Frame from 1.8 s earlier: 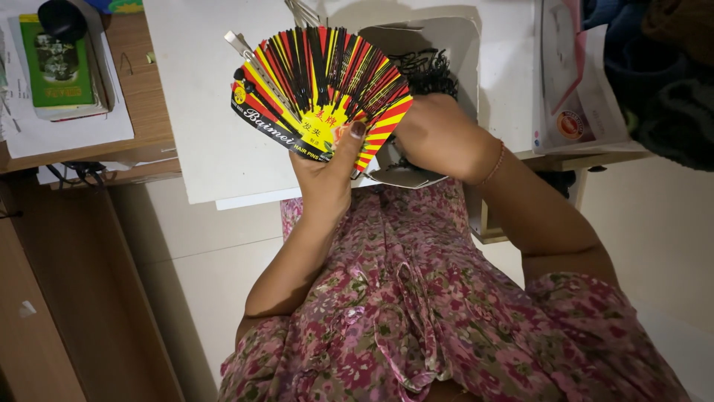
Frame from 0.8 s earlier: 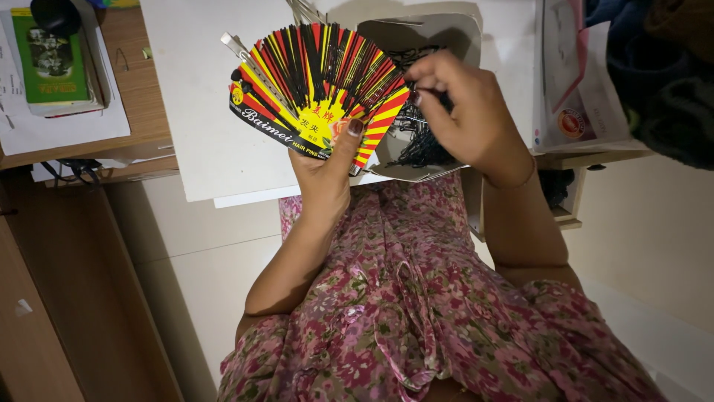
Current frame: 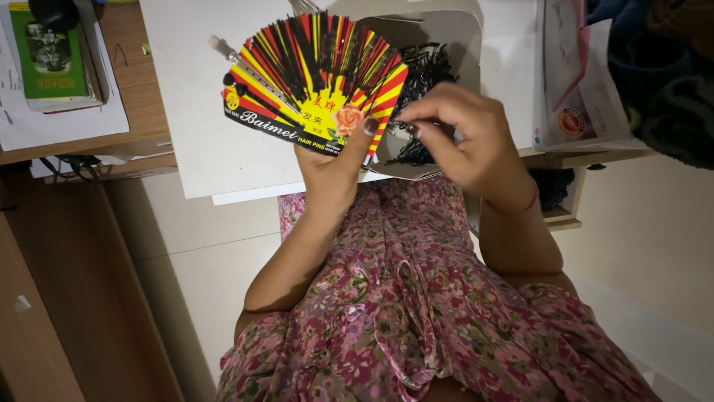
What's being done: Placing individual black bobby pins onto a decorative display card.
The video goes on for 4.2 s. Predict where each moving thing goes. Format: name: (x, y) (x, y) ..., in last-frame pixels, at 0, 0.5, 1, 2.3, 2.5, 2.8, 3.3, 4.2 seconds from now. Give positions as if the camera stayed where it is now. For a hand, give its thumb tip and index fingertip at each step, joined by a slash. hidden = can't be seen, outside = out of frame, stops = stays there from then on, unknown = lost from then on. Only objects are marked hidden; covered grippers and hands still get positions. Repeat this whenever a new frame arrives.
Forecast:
left hand: (373, 123)/(358, 95) (384, 124)/(355, 92) (374, 124)/(345, 94) (372, 120)/(350, 93) (370, 121)/(349, 95) (373, 121)/(347, 92) (314, 112)/(308, 84) (364, 124)/(355, 105)
right hand: (420, 119)/(403, 119) (406, 129)/(397, 124) (415, 122)/(403, 123) (406, 122)/(395, 120) (409, 120)/(396, 119) (414, 115)/(401, 117) (472, 84)/(461, 89) (429, 97)/(426, 105)

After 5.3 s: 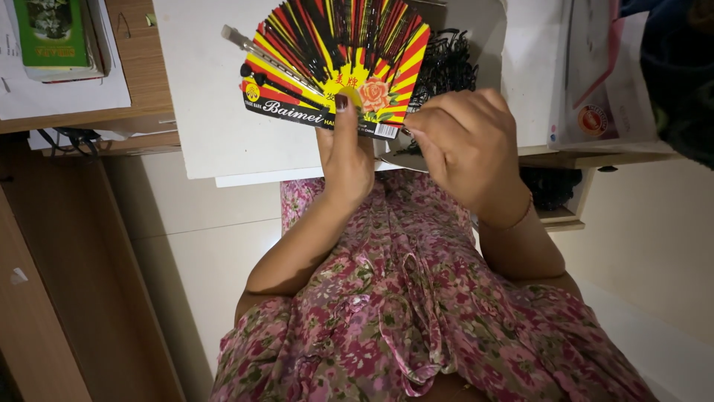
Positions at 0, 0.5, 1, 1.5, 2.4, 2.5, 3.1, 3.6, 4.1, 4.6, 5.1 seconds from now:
red and yellow hair pin display card: (336, 67) (346, 65) (344, 71) (344, 68) (348, 71) (356, 75) (329, 64) stops
black bobby pin: (399, 126) (397, 127) (398, 125) (389, 128) (382, 117) (391, 124) (365, 116) stops
left hand: (347, 106)/(364, 87) (370, 102)/(374, 125) (362, 118)/(370, 104) (346, 108)/(364, 130) (337, 128)/(359, 116) (361, 111)/(377, 89) (359, 110)/(333, 76) (343, 100)/(314, 68) (352, 107)/(326, 74) (349, 107)/(320, 71) (343, 105)/(331, 78)
right hand: (410, 121)/(410, 125) (415, 119)/(431, 128) (420, 120)/(416, 120) (415, 127)/(409, 129) (418, 123)/(419, 124) (416, 129)/(430, 118) (412, 130)/(401, 106) (436, 113)/(405, 99) (452, 110)/(435, 106) (462, 95)/(421, 78) (470, 78)/(445, 37)

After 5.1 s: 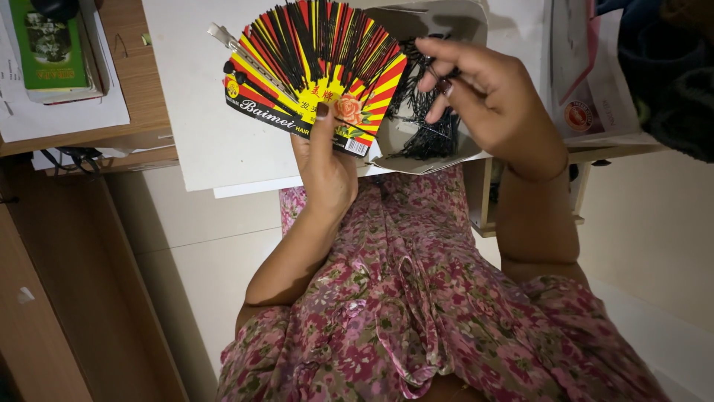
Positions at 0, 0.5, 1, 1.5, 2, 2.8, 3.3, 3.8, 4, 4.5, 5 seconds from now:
red and yellow hair pin display card: (315, 77) (317, 75) (316, 75) (322, 78) (315, 79) (308, 79) (330, 81) (349, 83) (333, 79) (298, 69) (320, 75)
black bobby pin: (354, 126) (351, 122) (359, 116) (362, 117) (355, 118) (352, 118) (367, 124) (378, 128) (368, 123) (348, 109) (370, 110)
black bobby pin: (436, 76) (442, 82) (435, 98) (399, 104) (414, 119) (402, 116) (383, 125) (380, 123) (370, 116) (350, 104) (371, 105)
left hand: (328, 115)/(316, 89) (320, 114)/(317, 82) (326, 111)/(330, 77) (324, 113)/(322, 77) (311, 118)/(308, 82) (316, 116)/(320, 80) (352, 130)/(328, 113) (342, 126)/(345, 90) (345, 107)/(344, 78) (325, 105)/(309, 75) (351, 110)/(364, 129)
right hand: (449, 82)/(422, 44) (449, 66)/(455, 56) (454, 87)/(462, 85) (430, 107)/(439, 106) (430, 104)/(429, 108) (433, 118)/(425, 116) (429, 134)/(403, 129) (415, 130)/(413, 126) (440, 96)/(432, 107) (431, 110)/(435, 118) (439, 72)/(438, 77)

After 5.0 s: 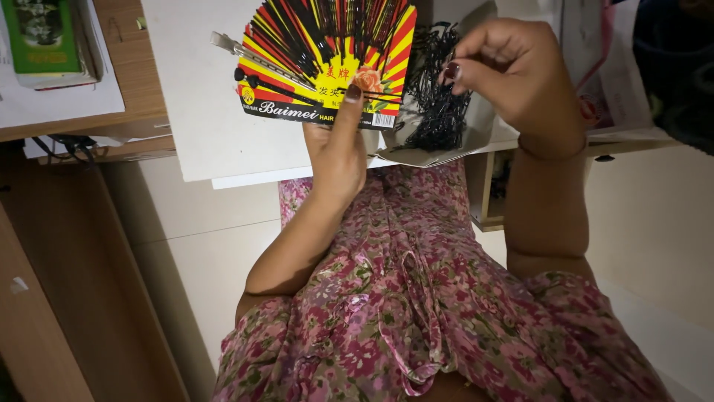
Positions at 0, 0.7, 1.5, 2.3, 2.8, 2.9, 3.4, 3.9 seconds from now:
red and yellow hair pin display card: (329, 61) (333, 63) (349, 64) (322, 61) (327, 62) (330, 62) (326, 66) (311, 68)
black bobby pin: (451, 61) (453, 68) (440, 89) (406, 103) (409, 101) (409, 104) (423, 101) (463, 59)
black bobby pin: hidden (470, 39) (470, 40) (451, 77) (442, 96) (442, 99) hidden hidden
left hand: (360, 99)/(374, 120) (372, 97)/(372, 74) (405, 113)/(390, 151) (386, 97)/(385, 121) (385, 106)/(388, 154) (387, 106)/(390, 157) (383, 111)/(396, 146) (366, 100)/(382, 123)
right hand: (452, 62)/(452, 67) (491, 16)/(471, 15) (471, 39)/(480, 26) (431, 108)/(417, 101) (428, 112)/(423, 89) (423, 113)/(419, 83) (437, 109)/(425, 100) (473, 61)/(464, 51)

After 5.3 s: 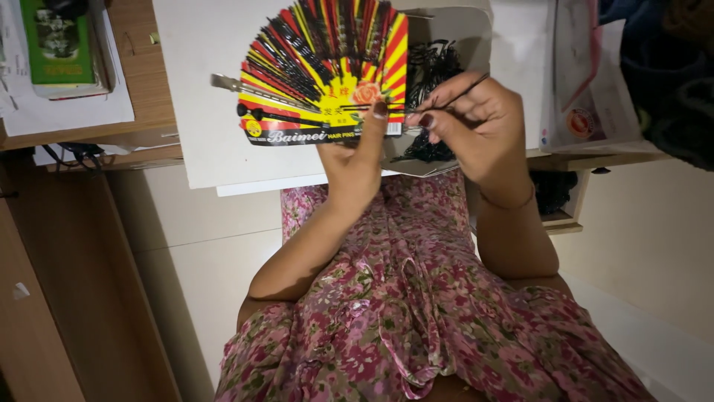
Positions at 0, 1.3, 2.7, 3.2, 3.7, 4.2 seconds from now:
red and yellow hair pin display card: (326, 78) (339, 89) (339, 80) (338, 82) (347, 83) (333, 81)
black bobby pin: (408, 116) (388, 120) (388, 116) (386, 117) (415, 114) (391, 112)
black bobby pin: (460, 94) hidden (505, 73) (501, 82) (475, 97) (474, 88)
left hand: (383, 111)/(386, 151) (402, 138)/(382, 180) (372, 131)/(366, 101) (375, 126)/(386, 154) (403, 135)/(391, 179) (383, 123)/(381, 173)
right hand: (424, 111)/(434, 105) (411, 121)/(395, 122) (478, 85)/(480, 75) (474, 85)/(486, 79) (459, 99)/(458, 101) (493, 84)/(468, 101)

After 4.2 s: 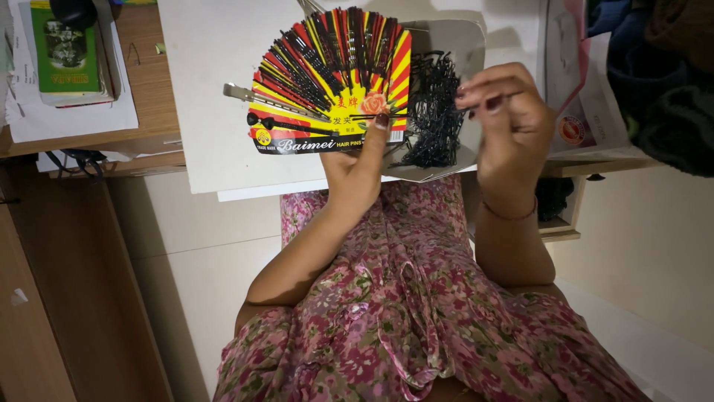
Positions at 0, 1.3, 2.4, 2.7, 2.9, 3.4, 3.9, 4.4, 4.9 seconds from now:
red and yellow hair pin display card: (331, 86) (325, 82) (346, 87) (346, 90) (359, 92) (336, 90) stops
black bobby pin: (388, 116) (374, 118) (391, 127) (382, 131) (389, 140) (383, 136) (374, 133) stops
black bobby pin: (469, 94) (448, 109) (399, 121) (391, 129) (395, 131) (386, 128) (376, 126) stops
black bobby pin: hidden hidden hidden hidden hidden (443, 101) (456, 107) (426, 120) (401, 122)
left hand: (380, 128)/(379, 176) (345, 125)/(369, 127) (369, 135)/(390, 130) (354, 138)/(326, 120) (354, 135)/(377, 125) (371, 119)/(377, 136) (336, 124)/(357, 142) (332, 126)/(352, 155) (337, 130)/(346, 152)
right hand: (487, 90)/(463, 106) (466, 104)/(456, 107) (435, 115)/(425, 115) (432, 132)/(423, 132) (426, 128)/(444, 125) (447, 106)/(431, 88) (467, 99)/(475, 102) (440, 123)/(448, 127) (432, 120)/(431, 121)

